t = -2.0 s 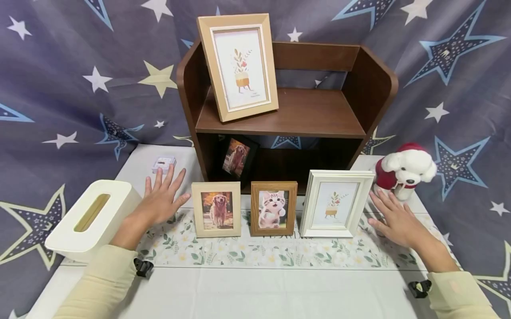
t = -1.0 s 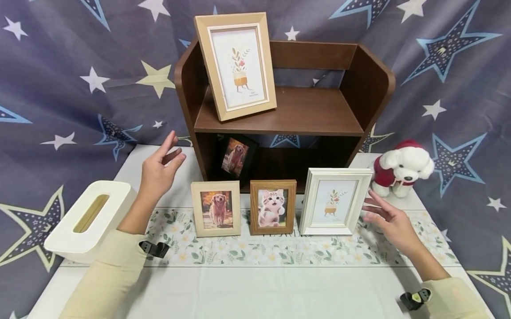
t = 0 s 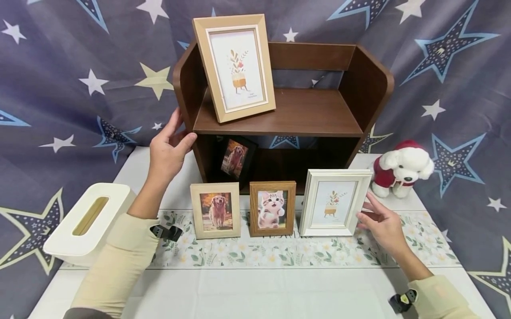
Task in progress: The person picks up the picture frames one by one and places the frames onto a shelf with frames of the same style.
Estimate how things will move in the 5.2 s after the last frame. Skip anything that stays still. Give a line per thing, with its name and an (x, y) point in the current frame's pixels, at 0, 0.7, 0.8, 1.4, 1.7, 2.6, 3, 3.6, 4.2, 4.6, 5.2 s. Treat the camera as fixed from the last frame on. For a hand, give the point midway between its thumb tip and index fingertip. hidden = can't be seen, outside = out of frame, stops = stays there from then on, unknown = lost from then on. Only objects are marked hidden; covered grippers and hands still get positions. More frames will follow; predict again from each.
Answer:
white picture frame with plant print: (335, 203) (335, 203) (335, 203) (335, 203) (335, 203) (335, 202) (340, 197) (344, 192) (348, 185) (350, 179) (350, 172)
right hand: (355, 202) (354, 202) (354, 202) (353, 203) (353, 203) (355, 203) (360, 198) (365, 194) (369, 186) (373, 182) (373, 176)

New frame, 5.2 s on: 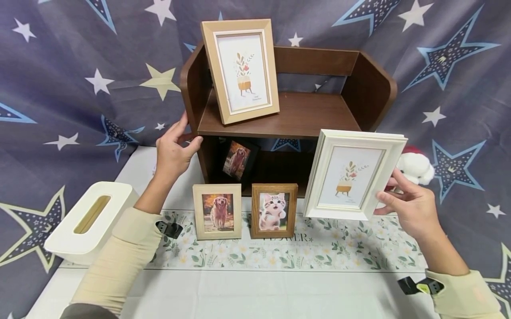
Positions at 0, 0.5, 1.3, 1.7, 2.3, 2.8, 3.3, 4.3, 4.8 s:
white picture frame with plant print: (352, 175) (361, 163) (372, 144) (378, 130) (382, 108) (371, 92) (360, 80) (346, 75) (339, 72)
right hand: (375, 180) (387, 169) (399, 151) (409, 141) (411, 122) (398, 105) (386, 93) (367, 87) (357, 82)

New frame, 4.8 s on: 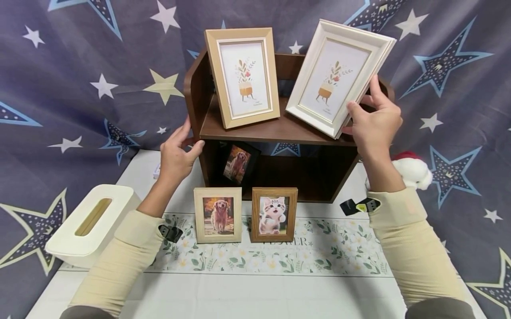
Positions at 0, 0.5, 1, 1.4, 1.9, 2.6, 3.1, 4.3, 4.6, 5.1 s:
right hand: (355, 89) (348, 87) (346, 87) (347, 87) (348, 87) (351, 98) (353, 115) (333, 158) (325, 168) (315, 178)

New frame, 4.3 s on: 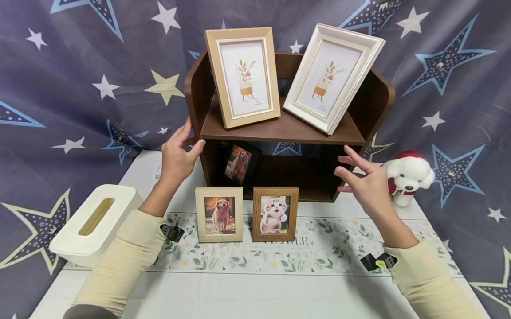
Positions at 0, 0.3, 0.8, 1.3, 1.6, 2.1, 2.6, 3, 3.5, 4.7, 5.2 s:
right hand: (334, 157) (326, 167) (316, 178) (306, 188) (300, 194) (293, 200) (290, 202) (290, 203) (290, 203) (292, 202) (294, 196)

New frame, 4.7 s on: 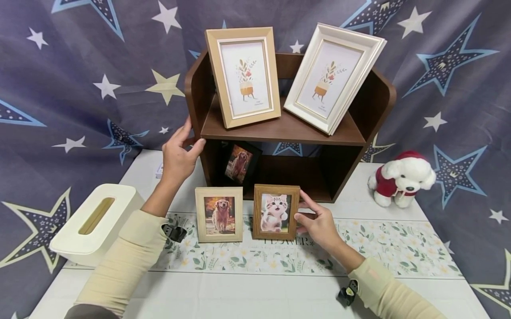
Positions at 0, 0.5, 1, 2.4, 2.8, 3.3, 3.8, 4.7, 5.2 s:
brown picture frame with kitten photo: (276, 212) (278, 206) (279, 199) (281, 180) (280, 176) (279, 172) (277, 169) stops
right hand: (292, 202) (294, 197) (295, 191) (296, 177) (295, 174) (292, 170) (290, 167) stops

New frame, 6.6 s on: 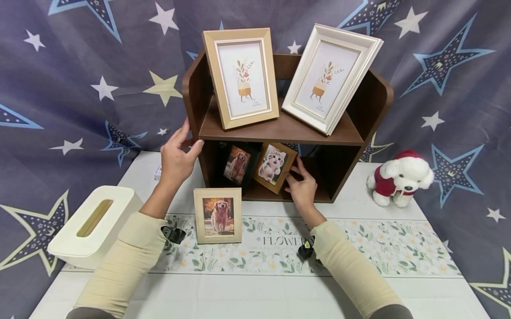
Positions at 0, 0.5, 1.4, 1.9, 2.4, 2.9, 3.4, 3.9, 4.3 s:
right hand: (287, 164) (291, 169) (281, 180) (269, 186) (255, 191) (244, 196) (236, 198) stops

